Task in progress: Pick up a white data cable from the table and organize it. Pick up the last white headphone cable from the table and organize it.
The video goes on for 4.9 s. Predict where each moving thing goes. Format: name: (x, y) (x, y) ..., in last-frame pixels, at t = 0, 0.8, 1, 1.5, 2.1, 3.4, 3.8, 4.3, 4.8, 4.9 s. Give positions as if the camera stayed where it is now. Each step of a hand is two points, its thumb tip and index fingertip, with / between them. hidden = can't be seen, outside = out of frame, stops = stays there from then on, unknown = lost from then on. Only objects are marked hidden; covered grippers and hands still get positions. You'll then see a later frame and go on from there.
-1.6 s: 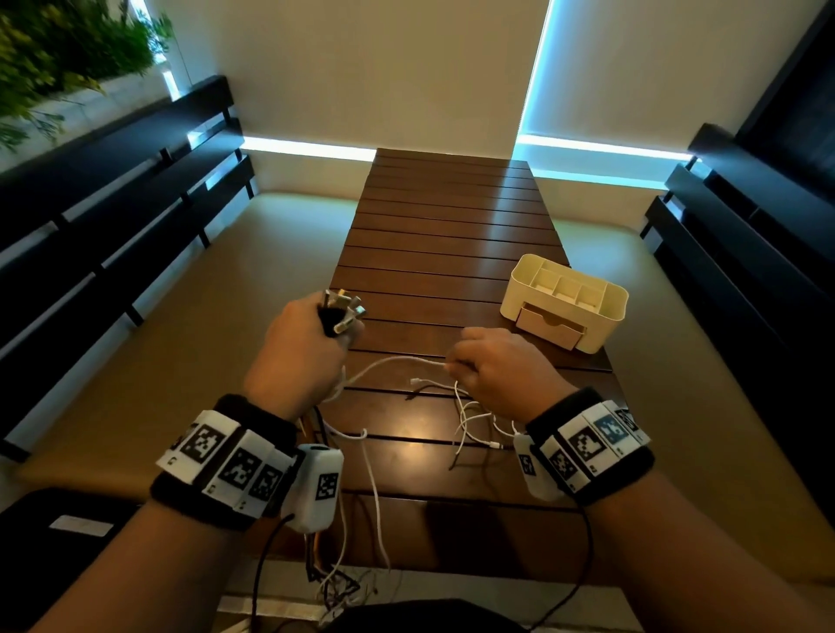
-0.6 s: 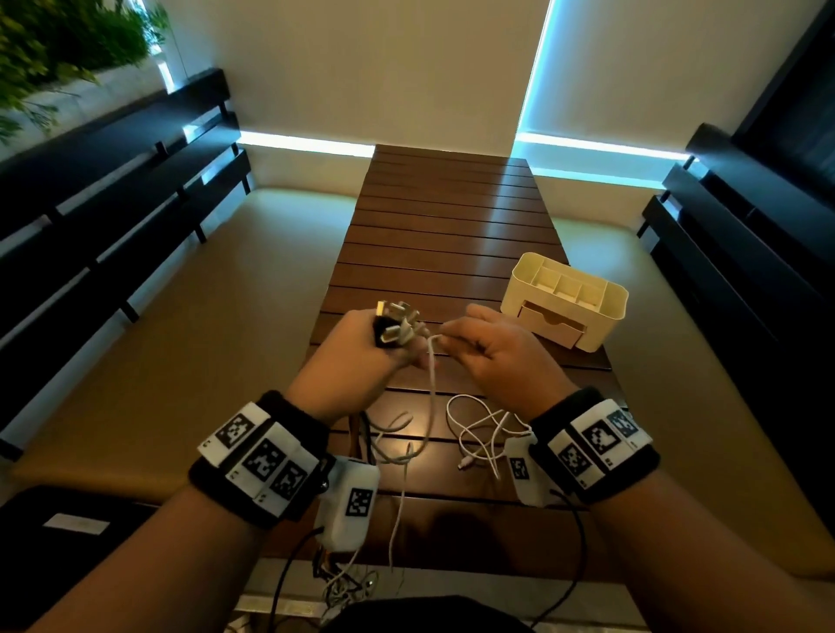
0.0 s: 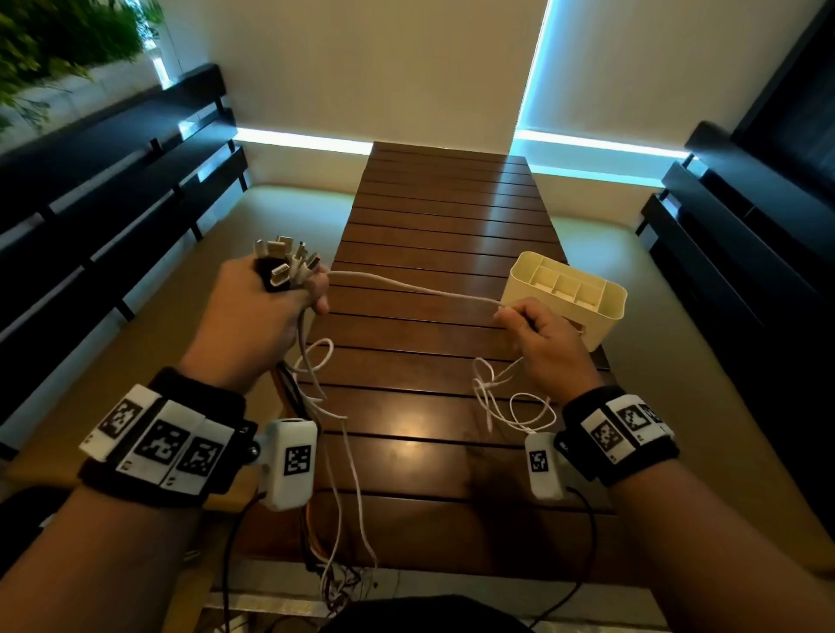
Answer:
bundle of mixed cables: (284, 265) (354, 307) (389, 318) (397, 340) (363, 328) (383, 366) (393, 362) (400, 348) (401, 334) (402, 331)
white data cable: (411, 287) (431, 334) (457, 351) (443, 512) (388, 527) (453, 521) (475, 515) (482, 493) (474, 465) (473, 462)
thin white headphone cable: (511, 405) (511, 405) (511, 405) (511, 405) (511, 405) (511, 405) (479, 416) (478, 412) stops
left hand: (322, 274)/(328, 287) (371, 315)/(378, 332) (407, 331)/(408, 351) (420, 362)/(423, 370) (393, 335)/(391, 347) (421, 367)/(402, 393) (430, 359)/(410, 391) (436, 346)/(420, 372) (435, 333)/(422, 358) (435, 332)/(422, 356)
right hand: (501, 310)/(495, 321) (469, 380)/(459, 388) (470, 419)/(466, 429) (451, 465)/(470, 419) (397, 493)/(403, 410) (527, 397)/(522, 390) (525, 430)/(521, 431) (529, 412)/(517, 411) (512, 415)/(521, 417) (512, 412)/(521, 418)

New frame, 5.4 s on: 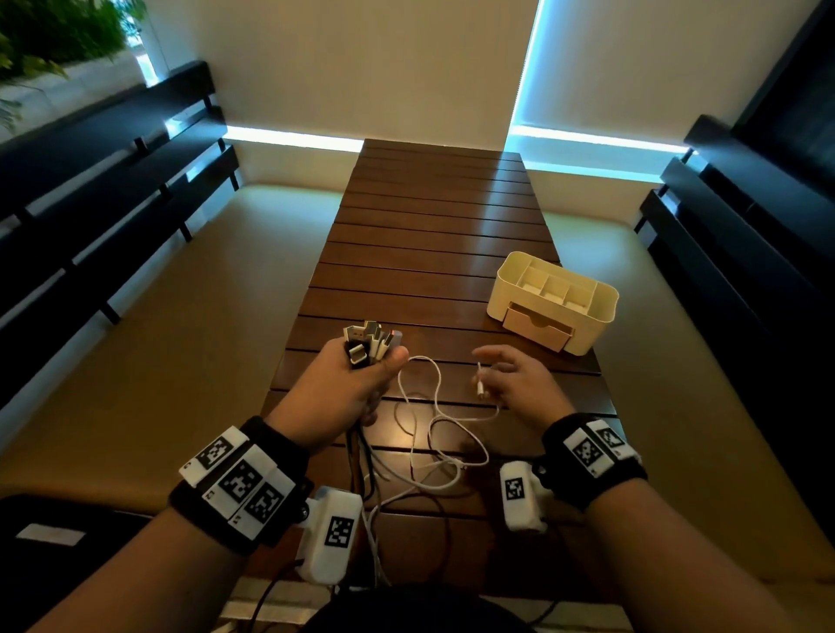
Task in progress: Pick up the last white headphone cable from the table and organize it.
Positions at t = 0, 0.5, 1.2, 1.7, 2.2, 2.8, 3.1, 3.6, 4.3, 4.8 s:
bundle of mixed cables: (368, 346) (353, 349) (372, 358) (369, 364) (326, 332) (274, 308) (276, 316) (374, 349) (333, 350) (379, 373)
thin white headphone cable: (438, 412) (436, 433) (423, 447) (419, 464) (400, 427) (392, 413) (392, 404) (415, 442) (415, 425) (400, 439)
left hand: (404, 348)/(382, 378) (391, 352)/(377, 375) (409, 345)/(410, 377) (409, 363)/(427, 380) (365, 320)/(395, 342) (314, 286)/(314, 317) (311, 292)/(316, 335) (424, 380)/(423, 368) (377, 370)/(359, 382) (424, 397)/(402, 409)
right hand: (483, 372)/(474, 356) (456, 380)/(458, 379) (424, 360)/(415, 368) (410, 378)/(406, 399) (431, 370)/(414, 368) (418, 406)/(416, 421) (432, 388)/(437, 406) (419, 373)/(416, 383) (452, 382)/(447, 393) (425, 390)/(422, 398)

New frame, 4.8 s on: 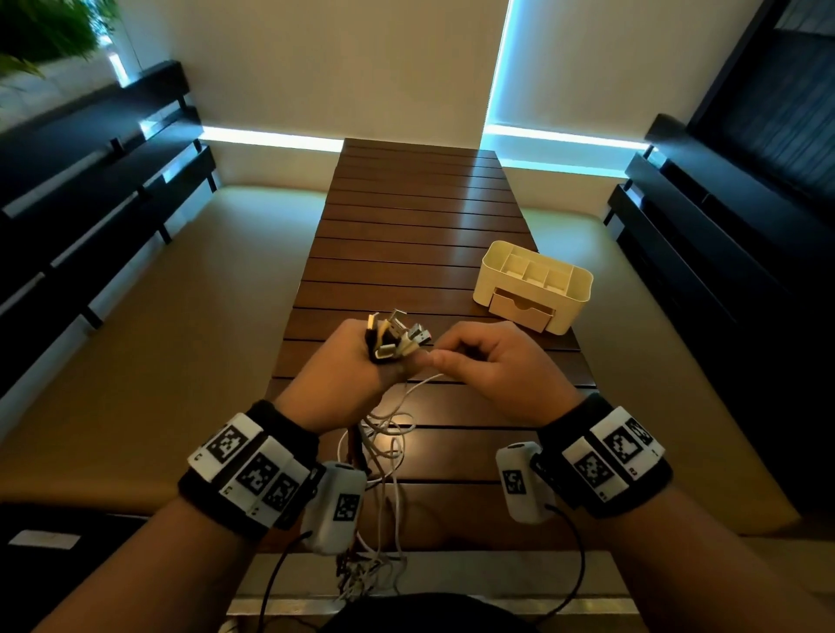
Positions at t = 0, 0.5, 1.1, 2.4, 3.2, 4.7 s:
bundle of mixed cables: (393, 338) (337, 303) (416, 338) (325, 289) (373, 345) (382, 320)
thin white headphone cable: (420, 385) (431, 351) (473, 421) (410, 347) (397, 498) (455, 459)
left hand: (434, 356)/(414, 369) (366, 315)/(374, 311) (449, 354)/(433, 373) (362, 305)/(358, 307) (399, 361)/(389, 375) (417, 345)/(419, 343)
right hand: (432, 353)/(429, 361) (456, 337)/(447, 345) (437, 345)/(429, 356) (434, 361)/(419, 373) (397, 452)/(431, 416) (431, 355)/(452, 279)

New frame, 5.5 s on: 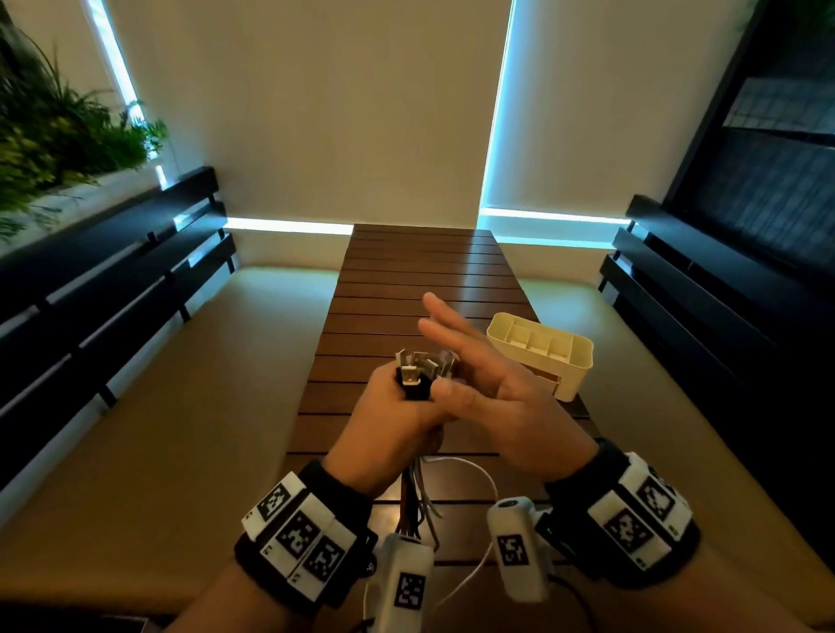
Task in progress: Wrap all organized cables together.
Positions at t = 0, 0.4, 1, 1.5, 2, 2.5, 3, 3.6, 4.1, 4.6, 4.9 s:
bundle of mixed cables: (421, 372) (412, 364) (406, 367) (414, 371) (418, 388) (429, 386) (426, 373) (427, 377) (421, 376) (425, 369) (419, 344)
left hand: (465, 396)/(456, 401) (453, 372)/(449, 354) (448, 380)/(441, 391) (462, 383)/(450, 406) (471, 401)/(456, 422) (484, 415)/(467, 429) (481, 392)/(468, 404) (476, 404)/(456, 418) (473, 403)/(445, 417) (474, 396)/(451, 414) (468, 351)/(455, 380)
right hand: (431, 387)/(421, 318) (399, 482)/(388, 468) (404, 466)/(400, 470) (456, 403)/(425, 327) (451, 370)/(419, 332) (442, 364)/(410, 337) (460, 344)/(426, 319) (450, 352)/(418, 332) (471, 325)/(429, 311) (468, 346)/(436, 335) (463, 342)/(408, 337)

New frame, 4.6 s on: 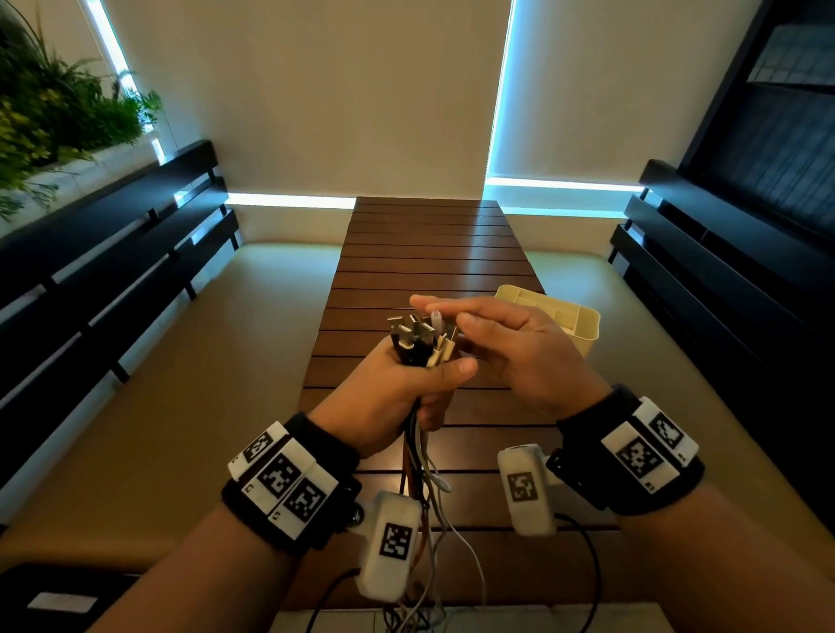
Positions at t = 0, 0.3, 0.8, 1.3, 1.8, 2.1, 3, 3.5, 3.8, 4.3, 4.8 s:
bundle of mixed cables: (421, 341) (414, 315) (403, 354) (415, 245) (424, 342) (446, 330) (397, 253) (381, 235) (371, 357) (386, 374) (381, 345)
left hand: (471, 366)/(448, 386) (465, 321)/(451, 350) (399, 230)/(385, 274) (312, 154)/(330, 197) (402, 299)/(403, 313) (438, 357)/(445, 332) (360, 264)/(336, 277) (324, 248)/(304, 254) (336, 310)/(324, 303) (370, 322)/(356, 309) (352, 321)/(340, 321)
right hand: (466, 317)/(432, 306) (459, 312)/(404, 308) (401, 409)/(410, 414) (470, 228)/(464, 237) (433, 334)/(434, 331) (432, 344)/(434, 320) (426, 326)/(424, 333) (401, 278)/(412, 250) (421, 431)/(470, 385) (424, 481)/(432, 465) (453, 348)/(450, 350)

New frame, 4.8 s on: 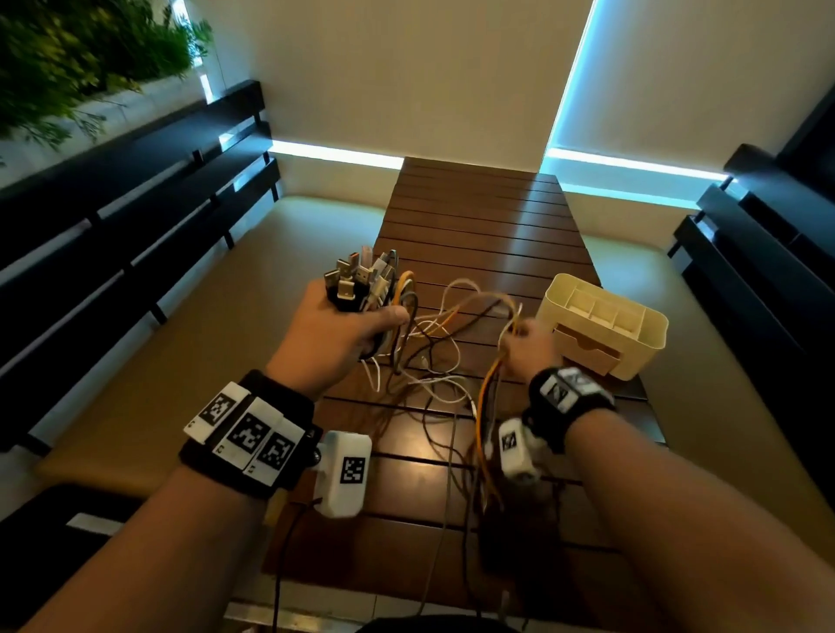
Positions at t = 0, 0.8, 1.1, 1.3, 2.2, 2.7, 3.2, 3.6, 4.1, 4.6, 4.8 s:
bundle of mixed cables: (431, 333) (438, 337) (440, 340) (438, 337) (453, 342) (447, 365) (460, 363) (473, 360) (478, 377) (487, 381) (465, 384)
left hand: (409, 308)/(396, 309) (426, 311)/(415, 298) (421, 314)/(410, 294) (427, 317)/(416, 294) (482, 356)/(480, 335) (462, 291)/(450, 311) (483, 288)/(471, 321) (485, 297)/(477, 337) (496, 318)/(489, 340) (510, 328)/(508, 338) (497, 285)/(488, 329)
right hand: (503, 341)/(499, 342) (440, 493)/(456, 503) (478, 409)/(486, 415) (518, 319)/(517, 328) (449, 370)/(438, 323) (477, 381)/(481, 313) (450, 402)/(445, 390) (491, 296)/(479, 260) (485, 287)/(453, 253) (478, 302)/(465, 252) (468, 378)/(449, 293)

